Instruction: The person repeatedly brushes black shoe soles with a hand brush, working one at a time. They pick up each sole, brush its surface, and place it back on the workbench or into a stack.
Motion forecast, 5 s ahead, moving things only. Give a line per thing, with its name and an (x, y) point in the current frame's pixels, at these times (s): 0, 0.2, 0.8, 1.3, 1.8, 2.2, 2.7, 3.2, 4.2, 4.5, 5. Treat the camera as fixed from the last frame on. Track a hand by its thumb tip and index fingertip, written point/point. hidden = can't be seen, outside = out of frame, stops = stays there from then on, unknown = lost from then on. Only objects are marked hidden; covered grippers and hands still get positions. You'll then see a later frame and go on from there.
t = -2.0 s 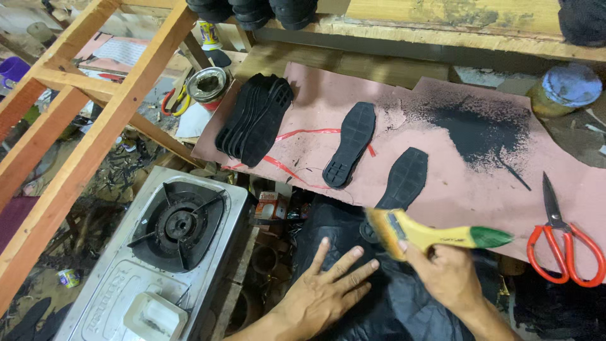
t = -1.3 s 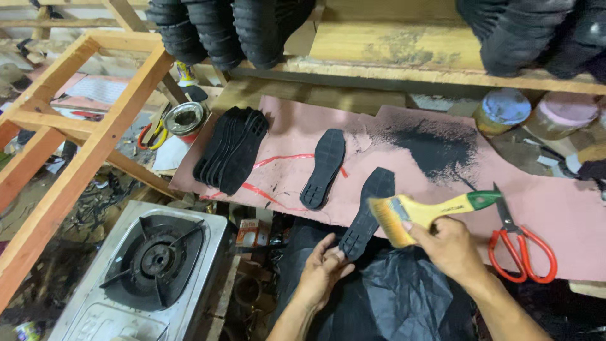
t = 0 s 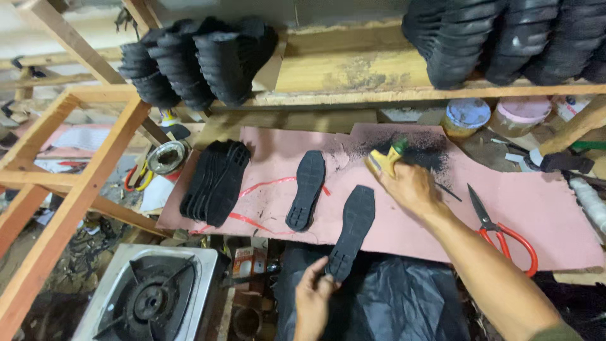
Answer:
yellow brush with green tip: (386, 161) (399, 175) (360, 202) (364, 202) (419, 188) (422, 188) (416, 190) (412, 192) (406, 185) (384, 268) (385, 274)
black shoe sole: (351, 233) (355, 227) (336, 246) (338, 245) (306, 185) stops
black shoe sole: (227, 185) (227, 185) (227, 185) (227, 185) (227, 185) (227, 185) (221, 180) (237, 164) (361, 240) (370, 231) (369, 229)
left hand: (331, 280)/(327, 260) (340, 277)/(337, 259) (318, 284)/(320, 277) (315, 282)/(321, 269) (294, 227)/(297, 207) (310, 231)/(304, 221) (246, 165)/(243, 150) (221, 156)/(206, 131) (330, 281)/(330, 266) (344, 275)/(342, 260) (325, 273)/(344, 261)
right hand: (381, 173)/(390, 183) (387, 189)/(404, 198) (355, 217)/(363, 215) (358, 213)/(359, 215) (399, 193)/(409, 205) (402, 194)/(412, 205) (397, 196)/(409, 210) (394, 196)/(403, 208) (390, 194)/(404, 201) (376, 269)/(383, 265) (371, 293)/(380, 287)

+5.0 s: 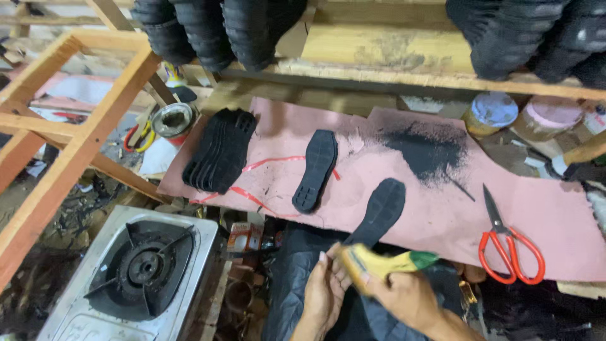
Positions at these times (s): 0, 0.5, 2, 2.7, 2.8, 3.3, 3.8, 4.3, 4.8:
yellow brush with green tip: (383, 265) (361, 236) (421, 192) (354, 254) (355, 236) (396, 171) (394, 190) (416, 167) (378, 185)
black shoe sole: (375, 220) (377, 216) (356, 223) (364, 219) (367, 212) (361, 220) (366, 222) (367, 219) (348, 227)
left hand: (323, 257)/(342, 248) (338, 256)/(343, 249) (325, 253)/(322, 247) (319, 258)/(331, 249) (329, 255)/(333, 245) (334, 255)/(332, 243) (346, 246)/(342, 235) (354, 260)/(351, 243) (319, 263)/(321, 251)
right hand: (368, 282)/(377, 278) (358, 254)/(372, 251) (400, 202)/(405, 203) (350, 275)/(353, 267) (356, 246)/(366, 243) (380, 193)/(389, 204) (382, 210)/(392, 210) (407, 181)/(420, 183) (369, 200)/(375, 201)

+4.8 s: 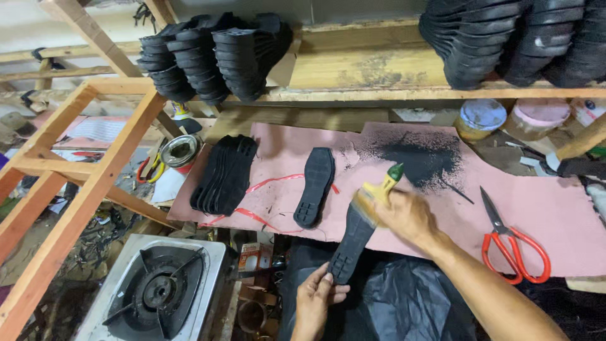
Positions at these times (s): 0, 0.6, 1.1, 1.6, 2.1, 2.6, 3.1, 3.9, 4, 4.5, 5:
yellow brush with green tip: (379, 194) (375, 220) (443, 210) (440, 218) (445, 223) (438, 224) (437, 222) (368, 238) (399, 184) (397, 253) (385, 285)
black shoe sole: (353, 239) (355, 236) (332, 213) (317, 184) stops
black shoe sole: (233, 176) (233, 176) (233, 176) (233, 176) (233, 176) (233, 164) (237, 179) (357, 247) (362, 244) (377, 228) (375, 229)
left hand: (328, 277)/(330, 265) (333, 277)/(334, 266) (310, 236)/(312, 222) (309, 220)/(293, 202) (301, 200)/(289, 186) (244, 159)/(240, 157) (219, 172)/(201, 151) (331, 282)/(331, 263) (332, 282)/(333, 266) (349, 273)/(349, 257) (329, 262)/(351, 250)
right hand: (371, 210)/(378, 210) (370, 236)/(385, 246) (424, 221)/(429, 237) (421, 225)/(426, 239) (427, 230)/(429, 237) (418, 232)/(426, 247) (417, 228)/(420, 239) (372, 247)/(377, 242) (391, 200)/(398, 206) (386, 271)/(387, 264) (382, 291)/(390, 279)

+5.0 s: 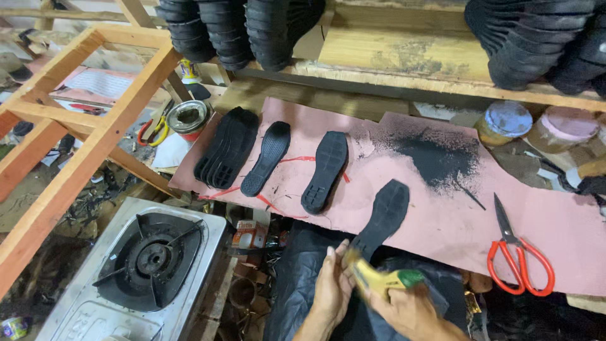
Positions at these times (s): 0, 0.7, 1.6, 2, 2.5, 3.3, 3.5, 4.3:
yellow brush with green tip: (381, 279) (408, 261) (421, 181) (380, 227) (396, 261) (477, 253) (455, 250) (375, 269)
black shoe sole: (379, 224) (381, 223) (373, 235) (367, 240) (372, 231) (379, 221) stops
left hand: (328, 250)/(350, 241) (322, 254)/(348, 241) (341, 266)/(344, 250) (339, 268)/(343, 252) (336, 266)/(336, 242) (347, 250)/(342, 240) (338, 258)/(337, 248) (342, 264)/(345, 253)
right hand: (378, 285)/(386, 274) (387, 282)/(392, 277) (410, 191)/(429, 204) (376, 244)/(397, 250) (385, 278)/(388, 272) (452, 259)/(451, 264) (431, 256)/(436, 271) (369, 288)/(370, 273)

